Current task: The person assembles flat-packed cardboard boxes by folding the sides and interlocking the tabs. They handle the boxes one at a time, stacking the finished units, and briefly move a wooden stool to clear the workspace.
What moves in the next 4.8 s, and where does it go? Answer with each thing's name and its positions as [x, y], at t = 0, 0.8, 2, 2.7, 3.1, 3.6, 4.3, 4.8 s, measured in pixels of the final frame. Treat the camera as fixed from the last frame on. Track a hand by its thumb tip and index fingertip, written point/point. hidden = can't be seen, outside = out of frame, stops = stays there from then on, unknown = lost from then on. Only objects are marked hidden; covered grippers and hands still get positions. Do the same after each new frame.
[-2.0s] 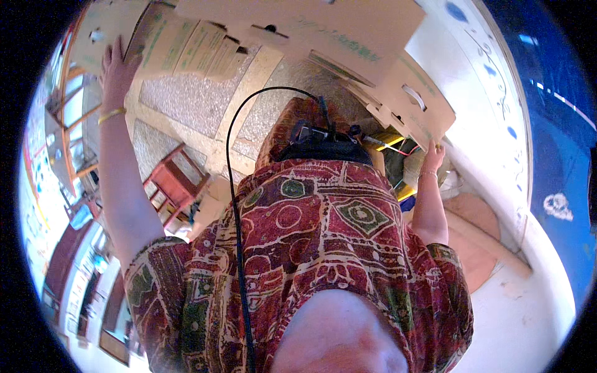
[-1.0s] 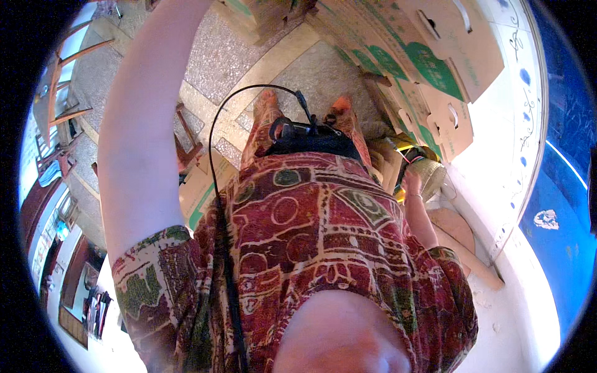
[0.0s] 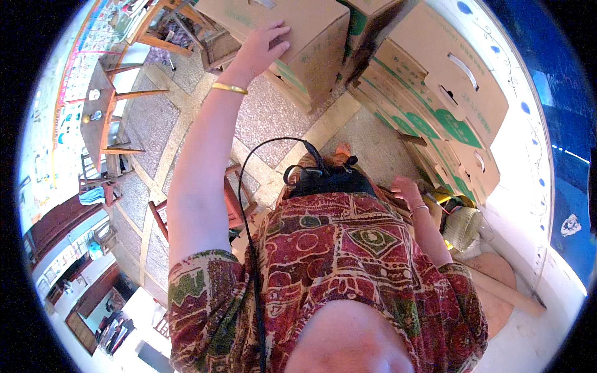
dark wooden chair: [213, 45] [213, 45] [249, 11] [265, 26] [262, 34] [241, 63] [248, 65] [248, 65]
stack of assembled cardboard boxes with green print: [285, 33] [377, 29] [441, 103] [444, 136] [448, 133] [455, 128] [443, 109] [441, 87]
left hand: [285, 45]/[287, 27] [414, 104]/[422, 91] [213, 12]/outside outside [192, 27]/[193, 19] [168, 70]/[161, 73] outside [416, 12]/[405, 4]
right hand: [395, 181]/[393, 177] [444, 87]/[443, 83] [490, 196]/[487, 195] [488, 220]/[494, 216] [486, 214]/[491, 211] [492, 205]/[493, 203] [487, 187]/[485, 187] [487, 166]/[481, 169]

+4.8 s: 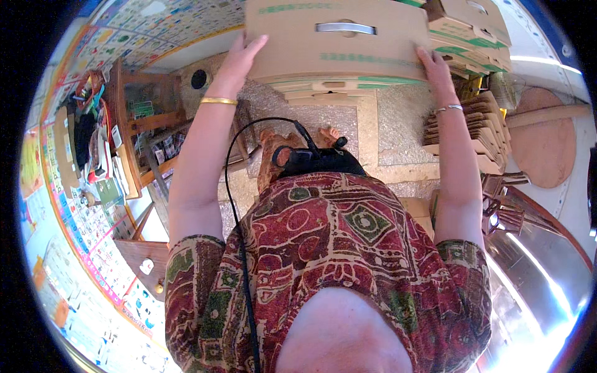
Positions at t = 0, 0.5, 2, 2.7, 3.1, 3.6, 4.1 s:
stack of assembled cardboard boxes with green print: [338, 39] [341, 37] [240, 42] [245, 49] [227, 43] [200, 48] [195, 53]
left hand: [268, 35]/[261, 30] [263, 35]/[256, 34] [160, 75]/[167, 74] [174, 76]/[178, 76] [162, 66]/[169, 62] [142, 75]/[150, 74] [134, 80]/[142, 81]
right hand: [418, 48]/[423, 51] [416, 47]/[419, 49] [315, 44]/[333, 35] [338, 40]/[351, 42] [325, 33]/[333, 35] [276, 33]/[295, 30] [257, 41]/[277, 30]

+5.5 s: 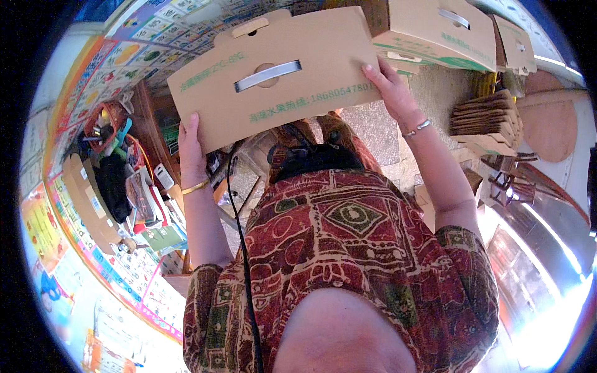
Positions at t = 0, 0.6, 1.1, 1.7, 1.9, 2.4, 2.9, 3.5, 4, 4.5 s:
stack of assembled cardboard boxes with green print: [275, 76] [272, 79] [260, 87] [260, 85] [261, 90] [236, 93] [236, 83] [261, 60] [247, 51] [244, 60]
left hand: [193, 113]/[194, 109] [189, 118]/[190, 113] [179, 129]/[184, 124] [180, 132]/[185, 127] [181, 138]/[183, 130] [165, 149]/[170, 142] [164, 137]/[166, 130] [181, 109]/[180, 105] [172, 94]/[174, 91] [166, 102]/[169, 101]
right hand: [365, 67]/[364, 57] [368, 101]/[376, 96] [343, 99]/[346, 90] [344, 96]/[346, 89] [343, 99]/[347, 92] [322, 93]/[326, 83] [325, 86]/[327, 81] [336, 79]/[335, 73] [334, 72]/[335, 68] [393, 120]/[395, 116]

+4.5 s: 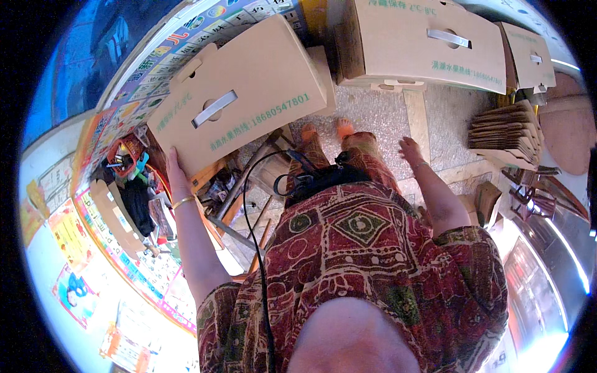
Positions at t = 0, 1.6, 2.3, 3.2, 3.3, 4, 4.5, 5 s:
stack of assembled cardboard boxes with green print: [237, 98] [255, 73] [245, 87] stops
left hand: [170, 149]/[175, 142] [178, 116]/[168, 105] [223, 129]/[198, 104] [252, 117]/[241, 86] [245, 107]/[233, 73] [233, 98]/[237, 64] [279, 92]/[274, 56] [343, 96]/[361, 66]
right hand: [397, 141]/[400, 136] [367, 167]/[368, 164] [375, 186]/[375, 182] [379, 221]/[378, 216] [377, 221]/[377, 217] [378, 201]/[378, 197] [377, 207]/[377, 203] [369, 219]/[368, 215]

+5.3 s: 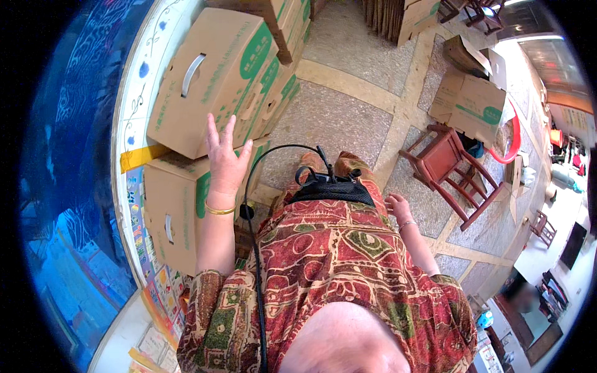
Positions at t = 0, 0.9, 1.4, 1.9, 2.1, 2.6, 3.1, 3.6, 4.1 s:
left hand: [248, 143]/[233, 116] [379, 111]/[374, 83] [418, 69]/[408, 52] [403, 54]/[391, 55] [423, 100]/[413, 101] [458, 131]/[453, 131] [451, 126]/[447, 132] [439, 135]/[435, 140] [450, 126]/[454, 130]
right hand: [390, 197]/[388, 194] [442, 188]/[439, 186] [462, 156]/[457, 155] [473, 126]/[471, 125] [482, 119]/[481, 119] [491, 106]/[489, 108] [488, 94]/[486, 96] [478, 92]/[475, 93] [477, 103]/[474, 105]

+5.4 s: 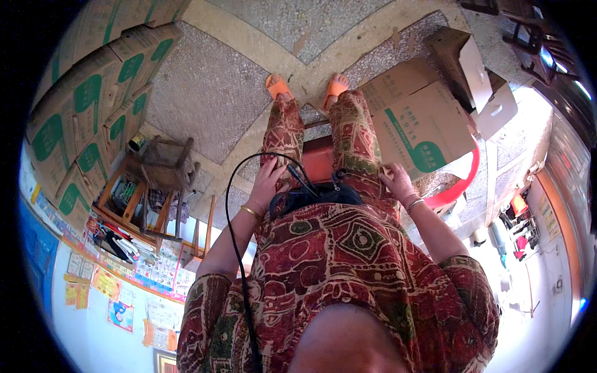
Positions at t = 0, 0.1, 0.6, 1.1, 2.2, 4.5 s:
left hand: [286, 184]/[285, 166] [289, 172]/[288, 155] [277, 150]/[283, 138] [268, 135]/[276, 123] [278, 130]/[271, 122] [281, 134]/[276, 126]
right hand: [378, 174]/[384, 165] [373, 161]/[377, 146] [356, 122]/[350, 112] [362, 117]/[354, 107] [340, 106]/[339, 101] unknown

